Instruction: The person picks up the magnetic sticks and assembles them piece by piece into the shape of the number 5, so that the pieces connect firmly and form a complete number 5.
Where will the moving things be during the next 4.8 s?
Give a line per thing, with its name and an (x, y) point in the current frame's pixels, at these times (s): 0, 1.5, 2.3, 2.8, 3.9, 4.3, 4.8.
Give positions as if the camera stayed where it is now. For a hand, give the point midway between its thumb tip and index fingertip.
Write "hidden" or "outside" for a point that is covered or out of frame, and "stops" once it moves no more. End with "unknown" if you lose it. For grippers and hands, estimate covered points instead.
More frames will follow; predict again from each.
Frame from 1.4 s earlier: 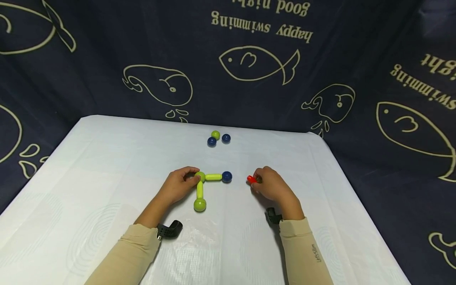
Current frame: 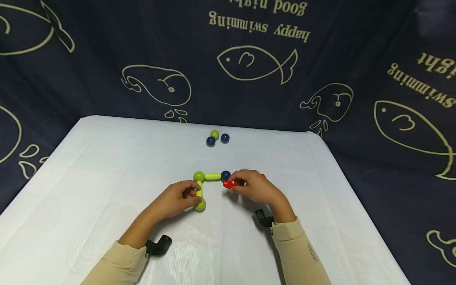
red magnetic stick: (230, 184) (214, 203) stops
right hand: (231, 188) (213, 207) (213, 205) (217, 194) (224, 159) (221, 160) (221, 156)

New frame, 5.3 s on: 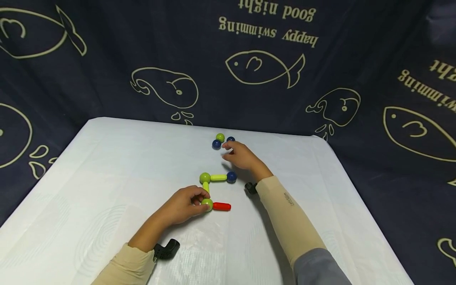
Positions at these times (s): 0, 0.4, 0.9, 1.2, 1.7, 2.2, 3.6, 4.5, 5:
dark blue magnetic ball: (217, 144) (217, 144) (217, 144) (218, 145) (219, 146) (222, 150) (238, 164) (239, 189) (236, 203)
right hand: (222, 152) (217, 148) (217, 147) (217, 146) (217, 145) (218, 151) (235, 163) (237, 192) (234, 205)

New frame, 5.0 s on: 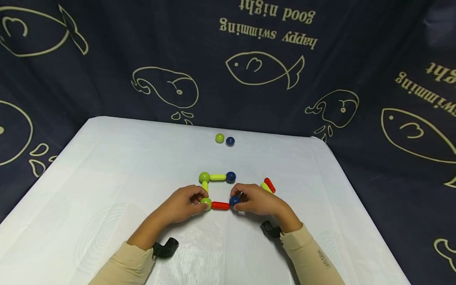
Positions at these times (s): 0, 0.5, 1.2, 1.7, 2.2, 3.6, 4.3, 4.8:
right hand: (233, 205) (233, 207) (233, 206) (232, 204) (232, 202) (260, 185) (265, 189) (261, 190)

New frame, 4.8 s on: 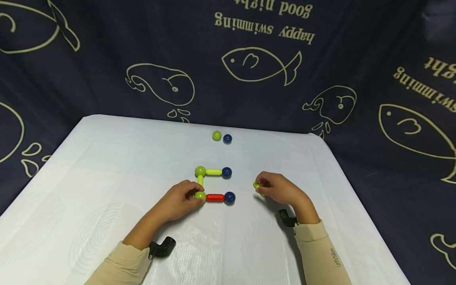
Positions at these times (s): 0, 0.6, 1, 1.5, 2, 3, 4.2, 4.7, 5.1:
lime green magnetic stick: (259, 188) (255, 190) (252, 193) (251, 193) (249, 194) (243, 195) (234, 207) (234, 211) (233, 212)
right hand: (258, 188) (255, 191) (253, 193) (251, 195) (249, 195) (244, 192) (233, 202) (231, 204) (229, 203)

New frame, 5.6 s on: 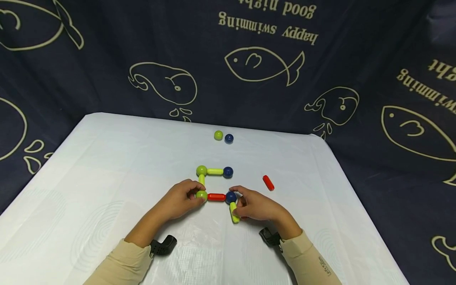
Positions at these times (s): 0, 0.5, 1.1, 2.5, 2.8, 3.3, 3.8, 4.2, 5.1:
left hand: (204, 197) (204, 197) (204, 197) (204, 197) (204, 197) (204, 197) (204, 197) (205, 197) (222, 198)
right hand: (231, 204) (230, 204) (230, 204) (237, 194) (239, 178) (237, 159) (236, 144) (233, 137) (229, 139)

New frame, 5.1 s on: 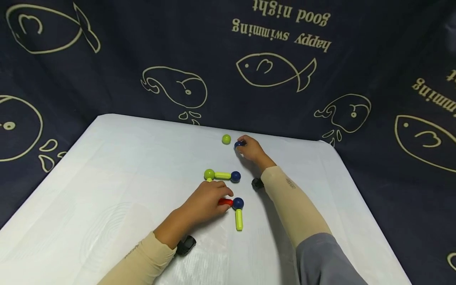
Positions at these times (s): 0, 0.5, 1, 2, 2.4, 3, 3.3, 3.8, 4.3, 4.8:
dark blue magnetic ball: (239, 145) (239, 151) (250, 173) (248, 214) (249, 226) (249, 231) (246, 234) stops
right hand: (237, 143) (238, 150) (249, 173) (246, 219) (245, 229) (244, 236) (241, 240) stops

